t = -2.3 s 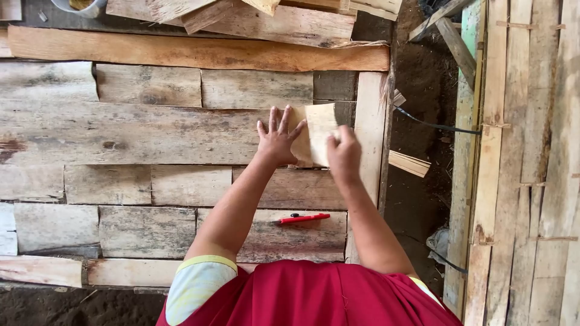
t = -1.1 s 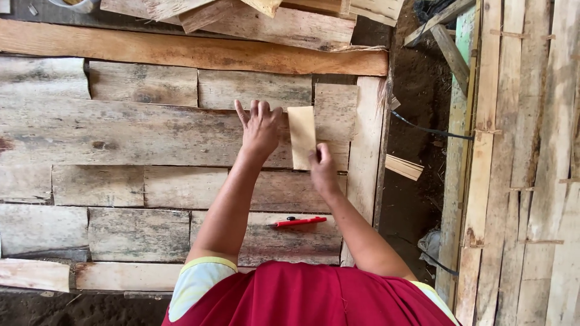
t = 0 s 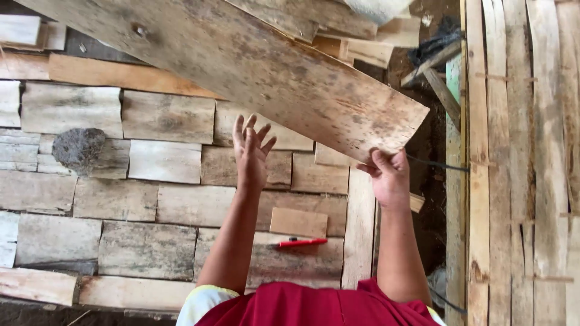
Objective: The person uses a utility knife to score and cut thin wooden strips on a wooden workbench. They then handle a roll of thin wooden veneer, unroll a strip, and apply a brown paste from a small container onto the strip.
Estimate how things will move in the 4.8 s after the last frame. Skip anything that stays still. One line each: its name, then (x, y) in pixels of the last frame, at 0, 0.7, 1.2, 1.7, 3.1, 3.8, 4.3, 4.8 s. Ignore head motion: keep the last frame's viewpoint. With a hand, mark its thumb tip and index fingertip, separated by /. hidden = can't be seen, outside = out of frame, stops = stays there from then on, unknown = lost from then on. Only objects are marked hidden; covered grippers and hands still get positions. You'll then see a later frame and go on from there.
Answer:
red utility knife: (300, 243) (300, 243) (300, 243) (296, 243) (345, 152) (342, 147) (342, 145) (341, 141)
long wide veneer sheet: (231, 63) outside hidden hidden hidden hidden hidden hidden
left hand: (249, 128)/(242, 117) (292, 57)/(282, 42) (296, 176)/(301, 168) (288, 209)/(291, 202) (316, 155)/(315, 136) (322, 152)/(321, 131) stops
right hand: (375, 154)/(384, 143) (364, 57)/(375, 49) (317, 226)/(314, 216) (310, 246)/(308, 239) (344, 159)/(355, 143) (339, 156)/(352, 135) (341, 155)/(353, 134) (342, 151)/(352, 132)

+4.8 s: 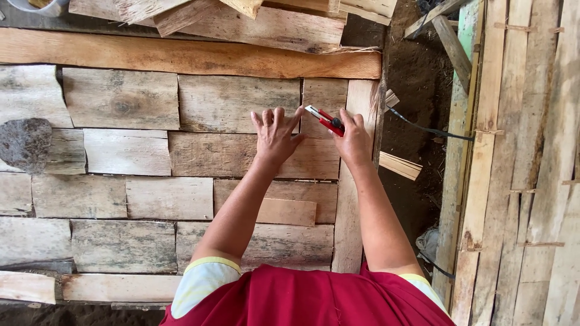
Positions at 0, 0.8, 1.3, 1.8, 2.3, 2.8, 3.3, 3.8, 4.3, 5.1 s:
red utility knife: (327, 121) (354, 102) (360, 96) (356, 100) (327, 112) (341, 115) (345, 117) (358, 131) (356, 137) (303, 175)
left hand: (303, 138)/(302, 109) (307, 125)/(303, 100) (304, 97)/(294, 73) (301, 107)/(298, 84) (297, 116)/(297, 92) (302, 126)/(306, 101) (302, 128)/(306, 103) (303, 127)/(307, 102) (323, 179)/(329, 164) (255, 163)/(246, 141)
right hand: (329, 133)/(340, 110) (351, 115)/(363, 104) (359, 107)/(366, 106) (357, 114)/(358, 112) (330, 121)/(334, 115) (342, 126)/(348, 122) (347, 128)/(351, 124) (359, 143)/(363, 133) (343, 157)/(364, 134) (305, 184)/(307, 170)

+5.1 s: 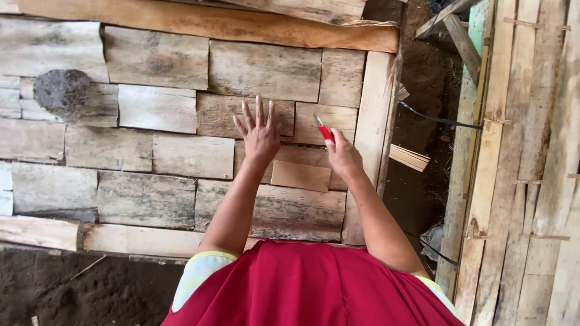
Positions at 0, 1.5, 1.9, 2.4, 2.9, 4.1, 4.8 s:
red utility knife: (325, 132) (343, 131) (339, 132) (340, 132) (321, 171) (373, 178) (346, 188)
narrow tan veneer piece: (301, 177) (301, 177) (301, 177) (301, 177) (301, 177) (371, 159) (372, 164)
left hand: (279, 123)/(272, 103) (300, 124)/(296, 99) (300, 128)/(296, 101) (301, 129)/(299, 104) (282, 137)/(285, 117) (300, 189)/(297, 165) (300, 187)/(297, 164)
right hand: (326, 143)/(328, 132) (346, 150)/(352, 136) (342, 150)/(348, 134) (345, 150)/(350, 135) (316, 182)/(324, 170) (359, 186)/(375, 180) (347, 205)/(352, 189)

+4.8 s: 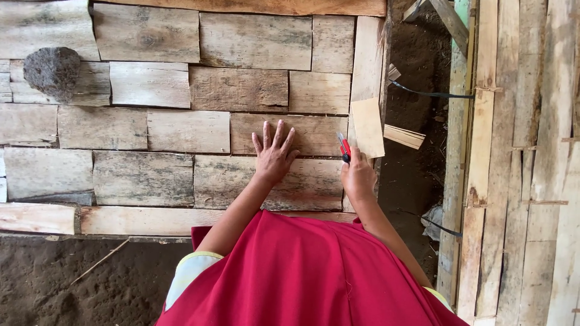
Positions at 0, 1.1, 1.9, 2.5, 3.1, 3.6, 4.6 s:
red utility knife: (344, 149) (317, 197) (343, 181) (320, 184) (325, 169) (328, 147) (326, 118)
left hand: (299, 153)/(294, 130) (297, 193)/(293, 170) (298, 192)/(293, 168) (291, 187)/(285, 165) (287, 180)/(279, 158) (265, 148)/(251, 129) (290, 134)/(284, 97)
right hand: (346, 165)/(351, 149) (333, 211)/(323, 197) (346, 196)/(348, 183) (320, 196)/(322, 184) (326, 185)/(330, 169) (331, 164)/(333, 148) (325, 133)/(331, 117)

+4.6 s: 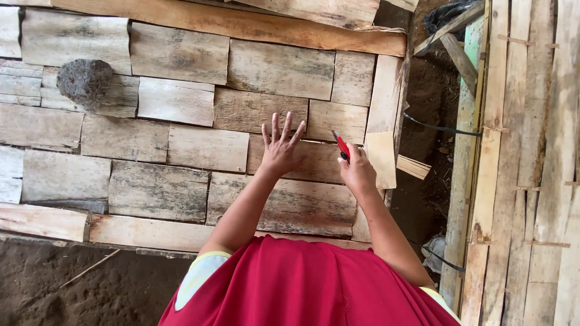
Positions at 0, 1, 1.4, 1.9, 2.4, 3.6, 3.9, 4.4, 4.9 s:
red utility knife: (342, 147) (338, 165) (346, 149) (341, 132) (340, 132) (330, 119) (324, 114) stops
left hand: (305, 158)/(304, 124) (309, 156)/(304, 123) (309, 157)/(305, 123) (310, 158)/(310, 126) (309, 157)/(310, 125) (303, 125)/(300, 100) stops
right hand: (340, 162)/(347, 146) (340, 179)/(339, 164) (345, 165)/(348, 150) (342, 148)/(346, 132) (342, 149)/(347, 132) (327, 131)/(335, 110) (320, 127)/(327, 101) stops

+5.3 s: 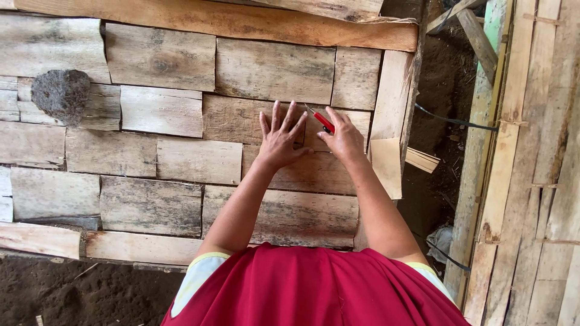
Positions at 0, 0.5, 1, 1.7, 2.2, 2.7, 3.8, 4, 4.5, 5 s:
red utility knife: (323, 120) (324, 121) (323, 121) (326, 81) (324, 83) (361, 91) (361, 96) (362, 97) (394, 102) (337, 176)
left hand: (311, 154)/(307, 113) (307, 154)/(309, 115) (309, 154)/(309, 114) (290, 84)/(281, 60) (290, 86)/(281, 63) (320, 91)/(316, 68) (335, 104)/(341, 84) (334, 105)/(341, 84) (333, 102)/(342, 83) (304, 185)/(311, 160)
right hand: (320, 134)/(328, 107) (320, 135)/(328, 107) (320, 134)/(328, 106) (321, 95)/(331, 82) (320, 97)/(330, 85) (354, 105)/(366, 93) (355, 111)/(367, 100) (355, 111)/(367, 100) (384, 112)/(395, 106) (336, 187)/(343, 176)

